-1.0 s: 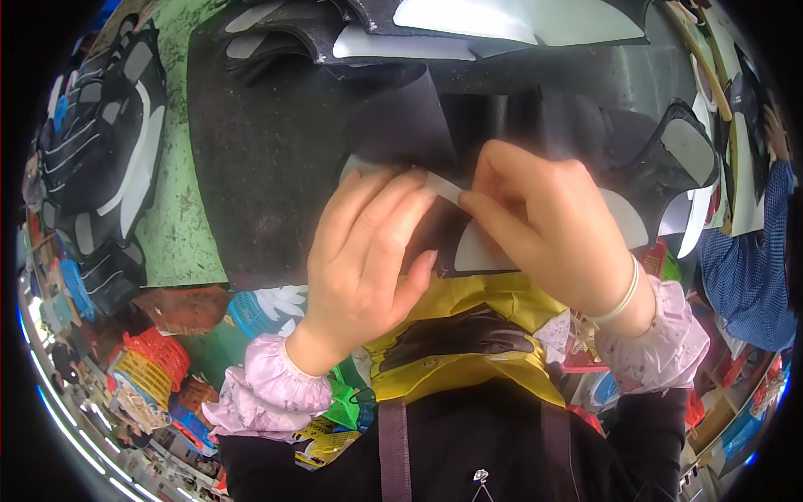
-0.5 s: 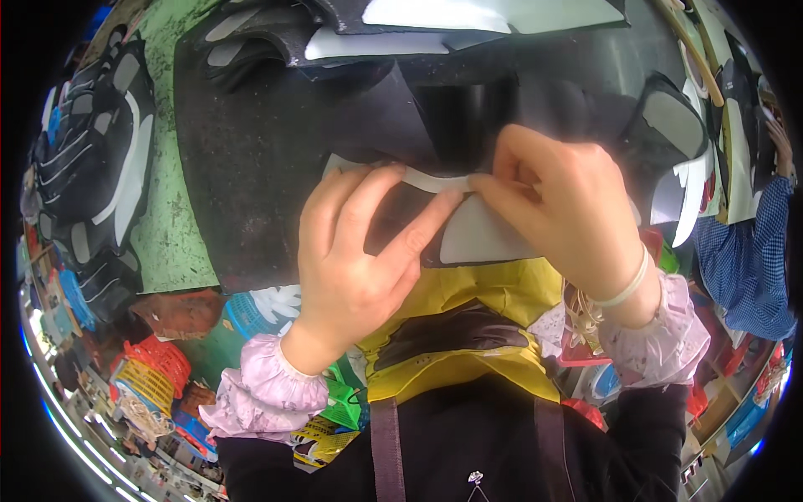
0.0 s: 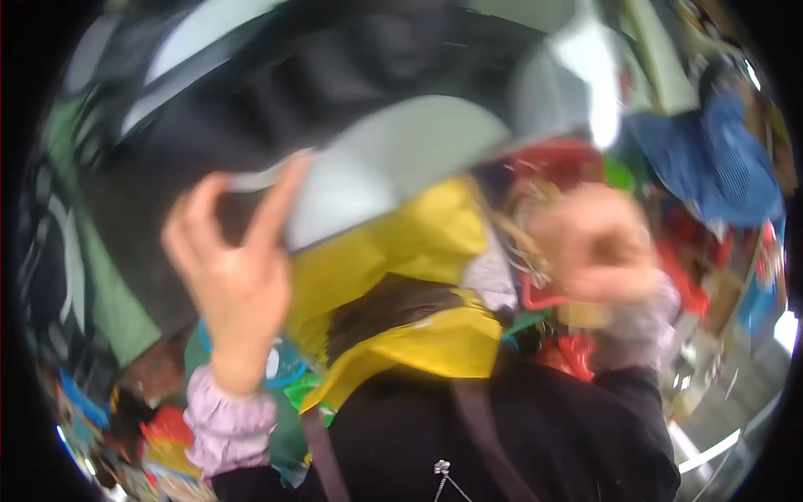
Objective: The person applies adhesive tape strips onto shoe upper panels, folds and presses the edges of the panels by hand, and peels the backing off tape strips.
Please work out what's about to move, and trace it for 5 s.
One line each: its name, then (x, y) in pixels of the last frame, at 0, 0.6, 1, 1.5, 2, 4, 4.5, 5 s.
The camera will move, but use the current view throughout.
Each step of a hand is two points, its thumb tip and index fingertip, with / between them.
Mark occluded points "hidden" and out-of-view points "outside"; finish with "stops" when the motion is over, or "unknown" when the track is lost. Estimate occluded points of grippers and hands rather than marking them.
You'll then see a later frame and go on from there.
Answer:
short white tape strip: (255, 181) (272, 169) stops
long white tape strip with tan backing: hidden (599, 210) (612, 208) (697, 253) (663, 238) hidden (374, 22) (477, 155)
left hand: (256, 243)/(300, 167) (180, 239)/(216, 197) (412, 262)/(453, 249) (547, 242)/(568, 244) (648, 202)/(643, 145) unknown
right hand: (535, 279)/(545, 259) (613, 204)/(609, 205) (606, 214)/(602, 218) (695, 256)/(685, 249) (730, 241)/(713, 224) (655, 206)/(660, 187) (513, 186)/(537, 134) (580, 272)/(577, 244)

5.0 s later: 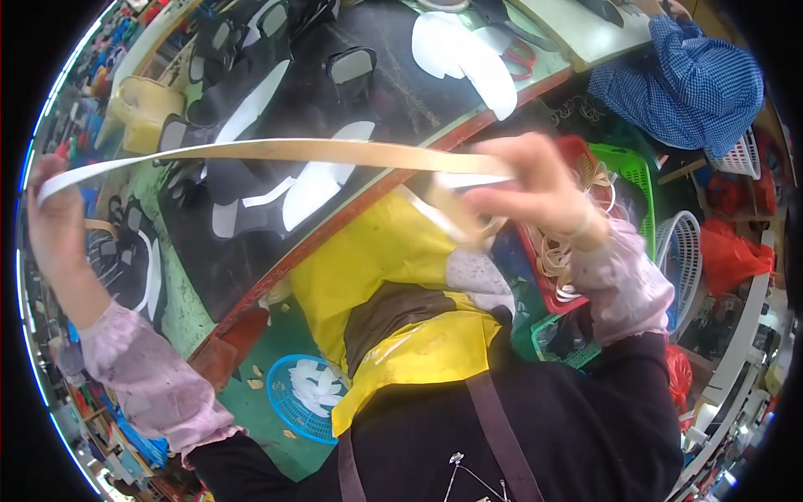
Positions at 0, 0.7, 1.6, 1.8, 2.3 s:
long white tape strip with tan backing: (326, 151) (406, 210) (458, 211) (511, 210) (541, 153)
right hand: (464, 206)/(462, 189) (585, 209)/(583, 237) (543, 257)/(538, 263) (564, 244)/(555, 228) (592, 208)/(584, 193)

